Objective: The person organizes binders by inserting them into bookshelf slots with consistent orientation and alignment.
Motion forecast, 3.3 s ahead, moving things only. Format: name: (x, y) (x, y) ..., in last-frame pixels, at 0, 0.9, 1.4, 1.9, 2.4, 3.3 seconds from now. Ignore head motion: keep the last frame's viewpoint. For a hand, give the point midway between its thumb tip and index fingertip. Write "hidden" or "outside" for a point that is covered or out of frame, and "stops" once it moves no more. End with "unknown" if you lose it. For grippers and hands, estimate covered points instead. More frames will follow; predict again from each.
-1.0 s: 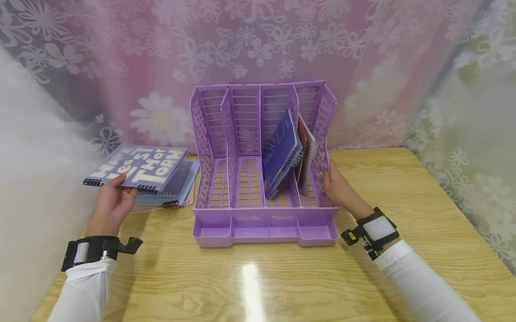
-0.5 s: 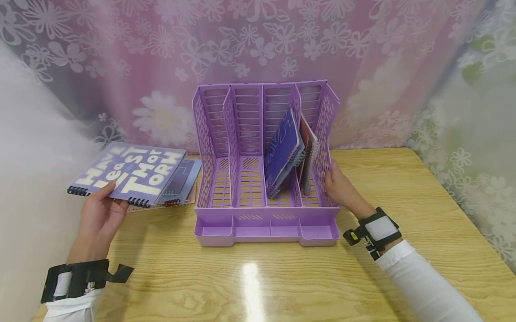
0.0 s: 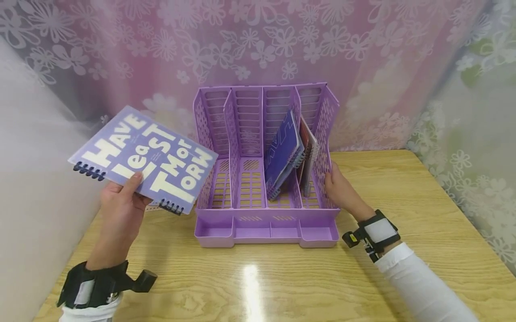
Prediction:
purple notebook with bold white letters: (145, 159) (219, 133) (245, 121) (257, 126) (259, 157) (248, 152)
left hand: (145, 167) (225, 159) (243, 147) (262, 148) (269, 163) (241, 168)

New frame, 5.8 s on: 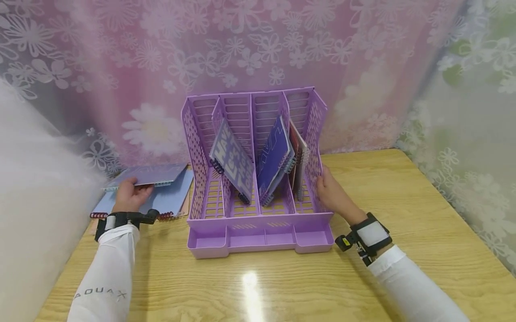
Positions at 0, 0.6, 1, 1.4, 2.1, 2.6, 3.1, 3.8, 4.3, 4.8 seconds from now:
purple notebook with outlined letters: (148, 176) (119, 172) (123, 153) (129, 126) (192, 114) (242, 130) (248, 157) (237, 159) stops
left hand: (143, 179) (113, 175) unknown

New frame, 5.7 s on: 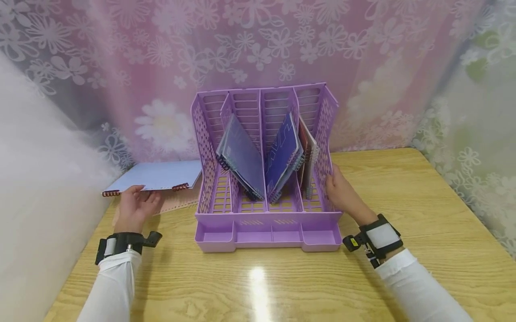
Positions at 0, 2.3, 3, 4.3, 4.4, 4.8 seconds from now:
light blue notebook with red rings: (156, 176) hidden (163, 115) (220, 139) stops

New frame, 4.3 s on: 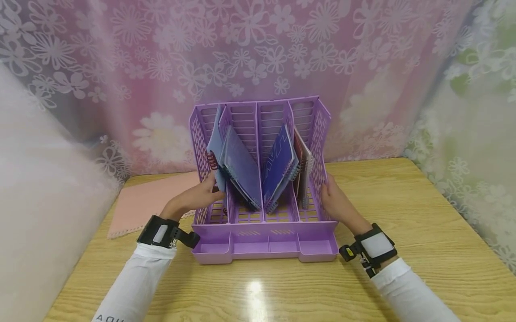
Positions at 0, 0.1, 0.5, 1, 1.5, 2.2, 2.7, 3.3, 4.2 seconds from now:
light blue notebook with red rings: (217, 150) (215, 150) (213, 152) (200, 158) (197, 163) stops
left hand: (228, 176) (229, 175) (228, 184) (211, 194) (160, 205) (148, 225) (148, 217) (142, 212) (155, 192)

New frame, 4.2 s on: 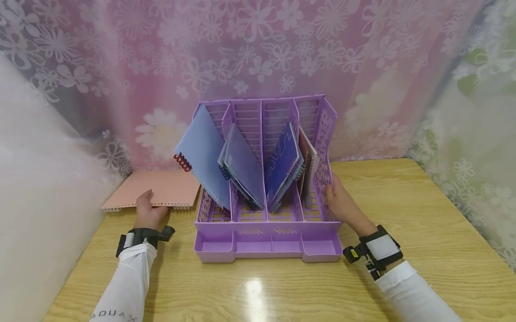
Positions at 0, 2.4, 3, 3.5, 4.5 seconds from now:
pink spiral notebook: (155, 190) (114, 126) (144, 104) (179, 115) (213, 137)
left hand: (157, 189) (122, 132) (163, 129) (198, 140) (229, 161)

